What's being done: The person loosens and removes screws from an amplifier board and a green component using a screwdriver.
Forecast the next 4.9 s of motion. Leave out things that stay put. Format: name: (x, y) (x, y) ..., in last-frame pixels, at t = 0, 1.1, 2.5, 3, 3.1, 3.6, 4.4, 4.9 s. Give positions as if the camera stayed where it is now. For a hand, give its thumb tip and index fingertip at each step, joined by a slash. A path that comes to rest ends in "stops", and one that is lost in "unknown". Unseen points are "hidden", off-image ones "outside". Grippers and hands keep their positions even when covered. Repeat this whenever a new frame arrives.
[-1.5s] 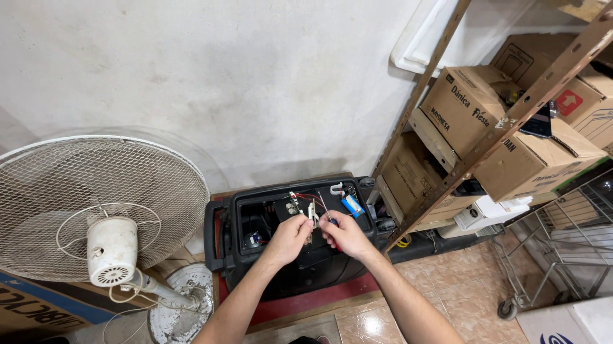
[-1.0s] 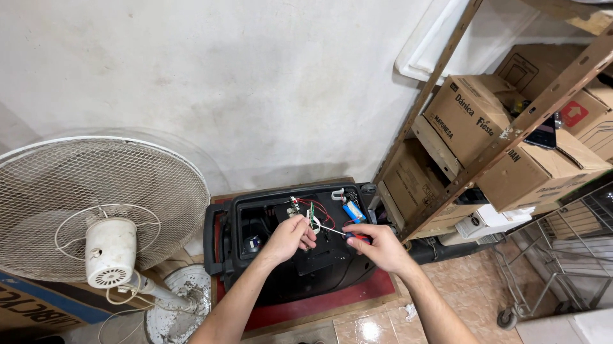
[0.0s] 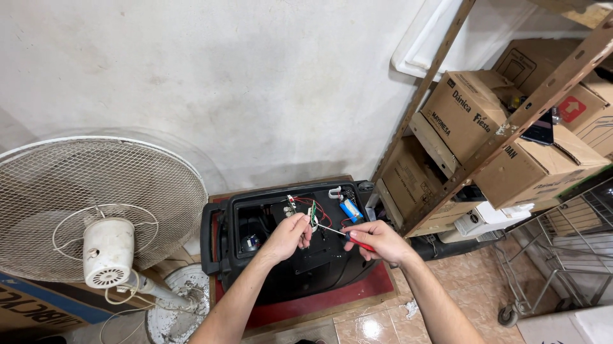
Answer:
red and blue handled screwdriver: (354, 240) (355, 223) (354, 222) (357, 225) (369, 221) (333, 222) (356, 199) (357, 182)
small green circuit board: (313, 211) (309, 214) (312, 213) (313, 213) (313, 214) (317, 216) (305, 215) (301, 250)
left hand: (308, 216)/(308, 233) (307, 211)/(305, 232) (308, 216)/(308, 230) (310, 217)/(308, 233) (309, 217)/(308, 232) (314, 223)/(313, 239) (299, 222)/(295, 237) (287, 222)/(291, 233)
right hand: (351, 233)/(343, 229) (361, 221)/(362, 211) (370, 214)/(362, 213) (361, 232)/(356, 220) (362, 232)/(365, 224) (320, 230)/(321, 225) (349, 206)/(351, 208) (350, 190)/(352, 189)

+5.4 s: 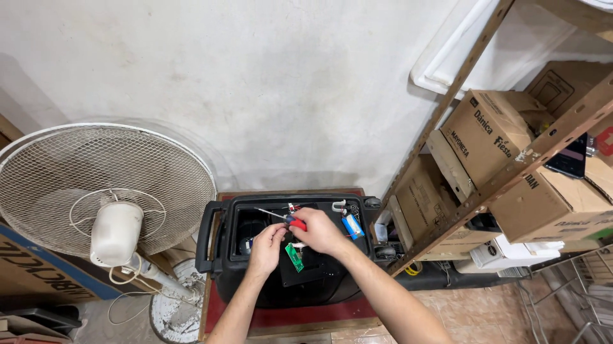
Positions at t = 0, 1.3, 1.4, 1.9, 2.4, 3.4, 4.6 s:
red and blue handled screwdriver: (290, 220) (342, 223) (343, 225) (341, 225) (343, 224) stops
small green circuit board: (294, 257) (294, 257) (294, 257) (294, 257) (294, 257) (260, 263) (253, 279)
black amplifier panel with wires: (304, 248) (304, 248) (304, 248) (304, 248) (304, 248) (289, 253) (291, 266)
left hand: (282, 228)/(288, 225) (277, 227)/(280, 224) (278, 228)/(281, 226) (282, 231)/(285, 230) (286, 231)/(286, 229) (297, 249)/(288, 213) (286, 257)/(291, 230)
right hand: (294, 227)/(291, 217) (336, 223)/(335, 227) (337, 225)/(336, 232) stops

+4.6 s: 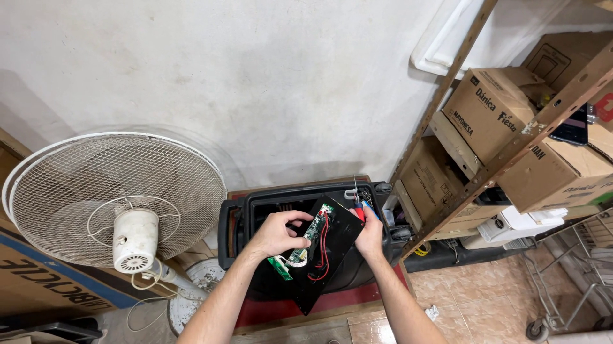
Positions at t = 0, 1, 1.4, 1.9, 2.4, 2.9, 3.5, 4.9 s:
red and blue handled screwdriver: (358, 205) (360, 208) (356, 206) (346, 218) (363, 220) (378, 238) (426, 243) (365, 200)
small green circuit board: (280, 269) (256, 284) (276, 276) (292, 285) (294, 297) (325, 275) (381, 283) (332, 242)
black amplifier panel with wires: (314, 253) (288, 255) (305, 248) (314, 252) (310, 260) (344, 245) (387, 247) (336, 214)
black wheeled speaker cabinet: (305, 239) (305, 239) (305, 239) (305, 239) (305, 239) (305, 239) (301, 234) (257, 242)
left hand: (310, 245)/(311, 219) (283, 249)/(275, 226) (299, 241)/(291, 220) (310, 250)/(299, 232) (306, 256)/(293, 241) (342, 234)/(330, 220) (323, 261)/(309, 231) (296, 257)/(268, 246)
right hand: (351, 210)/(354, 218) (353, 212)/(356, 215) (351, 210)/(352, 213) (340, 219)/(345, 223) (353, 220)/(355, 227) (367, 242)/(367, 246) (415, 239)/(411, 244) (357, 201)/(354, 203)

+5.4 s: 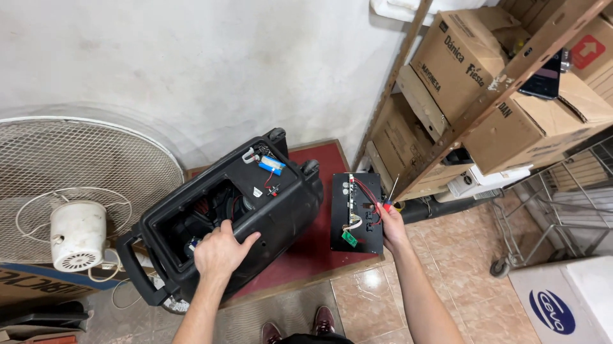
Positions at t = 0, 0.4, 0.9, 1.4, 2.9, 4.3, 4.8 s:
red and blue handled screwdriver: (388, 203) (379, 212) (327, 233) (312, 236) (360, 226) (292, 219) (282, 208)
small green circuit board: (350, 239) (362, 251) (357, 234) (353, 221) (346, 217) stops
black amplifier panel with wires: (356, 212) (360, 223) (339, 246) (331, 241) (332, 240) stops
left hand: (257, 239)/(229, 227) (258, 238)/(229, 227) (258, 239)/(228, 228) (259, 237)/(229, 227) (255, 236)/(226, 226) (297, 241)/(288, 222) (281, 218)/(276, 210)
right hand: (377, 201)/(374, 205) (370, 212)/(373, 213) (339, 232)/(332, 225) (319, 226)/(316, 227) (352, 229)/(359, 227) (288, 226)/(286, 215) (323, 246)/(321, 242)

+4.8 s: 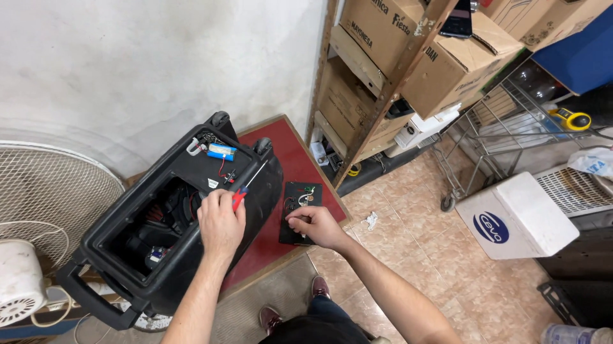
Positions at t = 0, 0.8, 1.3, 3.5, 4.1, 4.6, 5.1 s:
red and blue handled screwdriver: (240, 194) (236, 189) (235, 187) (199, 184) (241, 177) (233, 196) (221, 196)
black wheeled speaker cabinet: (182, 225) (188, 227) (204, 221) (220, 187) (197, 208) (190, 226) (205, 228)
yellow tape roll: (353, 169) (353, 169) (353, 169) (349, 180) (324, 192) (321, 202) (330, 210)
left hand: (241, 203)/(234, 197) (239, 192)/(232, 198) (234, 191)/(233, 195) (210, 190)/(199, 184) (242, 183)/(235, 184) (236, 200)/(229, 203) (227, 199)/(217, 203)
right hand: (291, 221)/(288, 218) (342, 208)/(339, 207) (355, 196)/(354, 196) (352, 191)/(357, 189) (332, 203)/(329, 201) (335, 215)/(330, 210) (312, 199)/(307, 196)

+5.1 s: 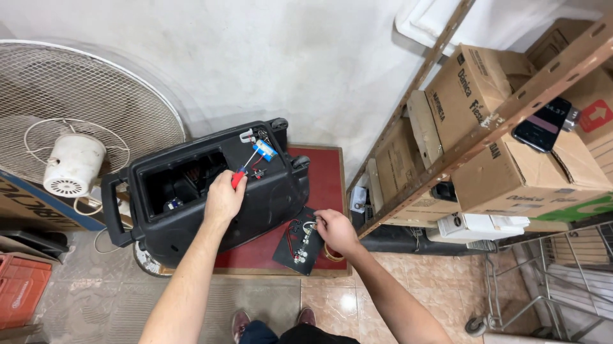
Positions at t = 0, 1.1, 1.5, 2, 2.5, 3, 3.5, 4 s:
red and blue handled screwdriver: (240, 174) (227, 174) (226, 174) (221, 176) (219, 176) (221, 174) (225, 174) (225, 174)
black wheeled speaker cabinet: (213, 193) (204, 183) (204, 183) (204, 183) (202, 184) (202, 182) (202, 182) (197, 179)
blue battery pack: (264, 150) (270, 138) (318, 168) (342, 235) (335, 238) hidden hidden hidden
small switch with red wire: (258, 173) (258, 173) (258, 173) (258, 173) (258, 173) (258, 173) (256, 164) (269, 158)
left hand: (244, 179)/(235, 178) (227, 180)/(221, 181) (226, 183)/(217, 184) (220, 183)/(212, 185) (218, 182)/(210, 184) (220, 181)/(212, 183) stops
right hand: (318, 220)/(315, 216) (263, 145)/(272, 128) (314, 170)/(328, 157) (333, 238)/(345, 228) (329, 242)/(335, 234) (325, 226)/(333, 219) (263, 171)/(266, 165) (278, 165)/(277, 163)

